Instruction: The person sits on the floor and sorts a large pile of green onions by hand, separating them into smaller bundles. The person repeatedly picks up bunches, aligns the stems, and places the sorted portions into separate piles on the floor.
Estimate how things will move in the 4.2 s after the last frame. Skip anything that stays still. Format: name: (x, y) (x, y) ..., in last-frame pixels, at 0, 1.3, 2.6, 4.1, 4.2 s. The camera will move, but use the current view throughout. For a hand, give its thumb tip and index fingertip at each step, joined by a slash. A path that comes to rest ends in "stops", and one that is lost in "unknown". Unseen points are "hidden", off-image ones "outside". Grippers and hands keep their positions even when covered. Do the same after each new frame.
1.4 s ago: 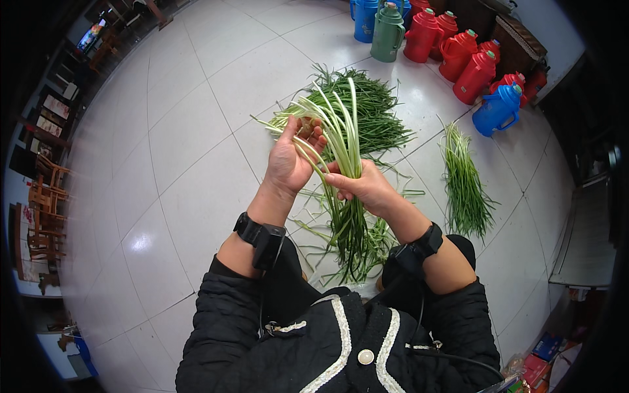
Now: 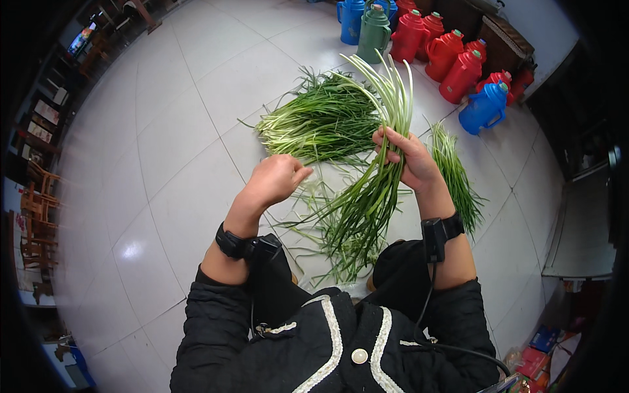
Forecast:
bunch of green onions: (387, 165) (369, 169) (427, 160) (451, 178) (451, 178)
left hand: (305, 171)/(298, 173) (342, 176)/(340, 172) (353, 212)/(351, 223) (326, 195)/(334, 183) (316, 179)/(322, 166)
right hand: (390, 128)/(380, 134) (385, 119)/(377, 125) (481, 110)/(483, 116) (450, 174)/(447, 176) (448, 172)/(446, 174)

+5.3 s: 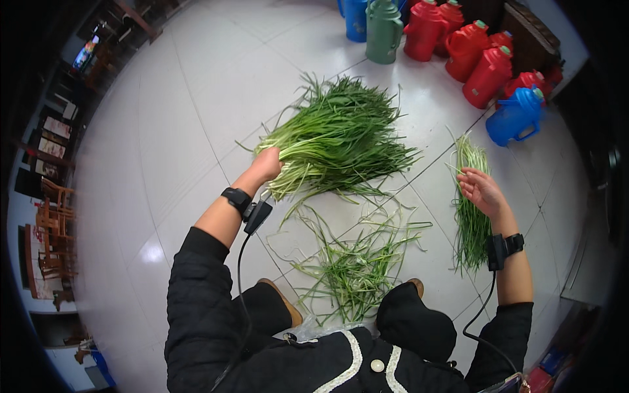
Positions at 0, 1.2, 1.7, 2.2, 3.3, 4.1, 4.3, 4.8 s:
bunch of green onions: (313, 144) (333, 277) (315, 251) (327, 250) (301, 252) (303, 255) (303, 254) (286, 245)
thin bunch of green onions: hidden hidden hidden hidden hidden (332, 220) (338, 226) (332, 239)
left hand: (282, 162)/(278, 155) (273, 225)/(310, 213) (338, 259)/(336, 248) (350, 235)/(345, 230) (303, 221)/(310, 213) (312, 236)/(321, 228) (311, 236)/(321, 227) (300, 223)/(303, 217)
right hand: (470, 174)/(464, 170) (305, 220)/(312, 234) (331, 213)/(337, 193) (366, 179)/(368, 157) (323, 233)/(313, 206) (315, 215)/(318, 217) (311, 222)/(317, 220) (300, 239)/(303, 233)

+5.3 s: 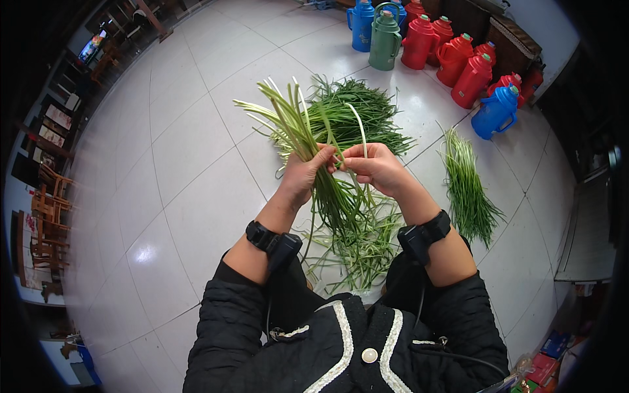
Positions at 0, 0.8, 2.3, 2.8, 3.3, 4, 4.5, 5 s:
bunch of green onions: (317, 169) (304, 173) (323, 177) (322, 180) (323, 180) (322, 180) (311, 176) (269, 168)
thin bunch of green onions: (367, 162) (407, 159) (369, 171) (371, 172) (373, 172) (373, 173) (384, 170) (445, 159)
left hand: (332, 147)/(333, 151) (306, 152)/(315, 141) (338, 158)/(340, 159) (337, 157)/(338, 161) (337, 158)/(338, 162) (339, 163)/(339, 164) (307, 147)/(310, 148) (240, 137)/(250, 135)
right hand: (346, 161)/(342, 159) (390, 135)/(391, 135) (342, 166)/(344, 167) (345, 165)/(347, 165) (345, 165)/(348, 163) (345, 173)/(351, 171) (361, 175)/(361, 170) (434, 154)/(432, 150)

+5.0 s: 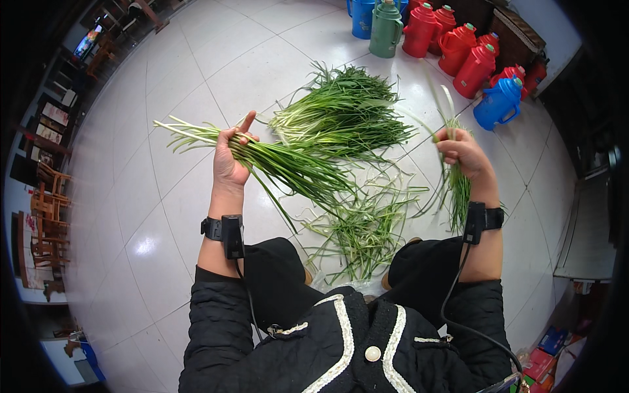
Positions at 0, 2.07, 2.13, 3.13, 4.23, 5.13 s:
bunch of green onions: (265, 157) (326, 167) (325, 167) (286, 173) (327, 171) (319, 175)
thin bunch of green onions: (449, 149) (375, 161) (376, 161) (436, 131) (367, 164) (379, 163)
left hand: (235, 126)/(245, 123) (338, 144)/(338, 145) (338, 144)/(339, 145) (292, 156)/(289, 151) (331, 156)/(346, 137) (332, 142)/(338, 150)
right hand: (438, 144)/(435, 140) (350, 150)/(351, 151) (355, 145)/(355, 147) (441, 96)/(430, 107) (337, 160)/(340, 161) (356, 141)/(356, 140)

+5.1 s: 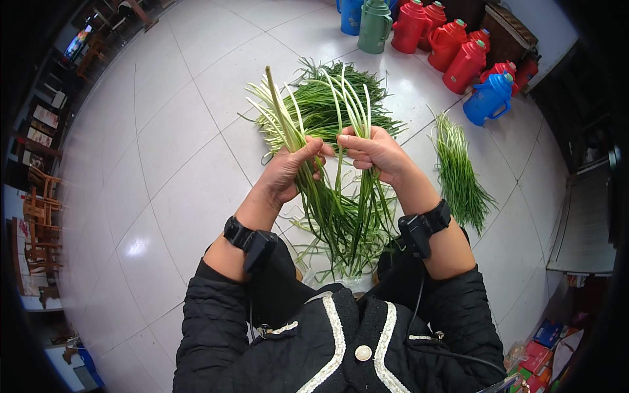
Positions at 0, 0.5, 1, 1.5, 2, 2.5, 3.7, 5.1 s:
bunch of green onions: (306, 172) (313, 171) (297, 163) (263, 160) (276, 161) (310, 161) (308, 164) (309, 166)
thin bunch of green onions: (367, 159) (366, 157) (367, 161) (402, 158) (408, 156) (364, 162) (366, 166) (359, 163)
left hand: (319, 139)/(325, 146) (339, 163)/(333, 162) (313, 144)/(314, 146) (234, 121)/(241, 121) (280, 125)/(283, 127) (330, 139)/(328, 141) (328, 144)/(327, 147) (320, 149)/(329, 142)
right hand: (344, 137)/(343, 135) (339, 138)/(343, 137) (339, 162)/(342, 157) (382, 165)/(384, 161) (389, 152)/(388, 148) (337, 158)/(339, 158) (342, 157)/(336, 161) (336, 147)/(341, 146)

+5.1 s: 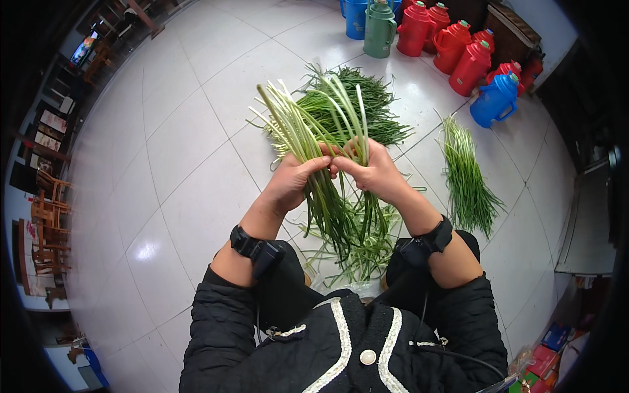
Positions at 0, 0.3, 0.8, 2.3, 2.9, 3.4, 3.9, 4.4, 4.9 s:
bunch of green onions: (316, 174) (311, 172) (307, 172) (260, 161) (312, 172) (306, 173) (285, 169) (305, 168) (313, 171)
thin bunch of green onions: (365, 170) (365, 170) (368, 170) (396, 170) (363, 177) (366, 180) (375, 184) (376, 169) (367, 172)
left hand: (326, 156)/(334, 150) (326, 152)/(327, 149) (326, 150)/(329, 155) (222, 119)/(228, 132) (333, 150)/(331, 151) (327, 153)/(332, 151) (288, 129)/(298, 132) (308, 145)/(325, 135) (315, 145)/(327, 138)
right hand: (341, 154)/(347, 154) (340, 159)/(342, 161) (343, 163)/(341, 161) (379, 162)/(378, 159) (341, 172)/(340, 172) (346, 170)/(338, 176) (353, 180)/(347, 183) (363, 152)/(354, 164) (344, 163)/(343, 164)

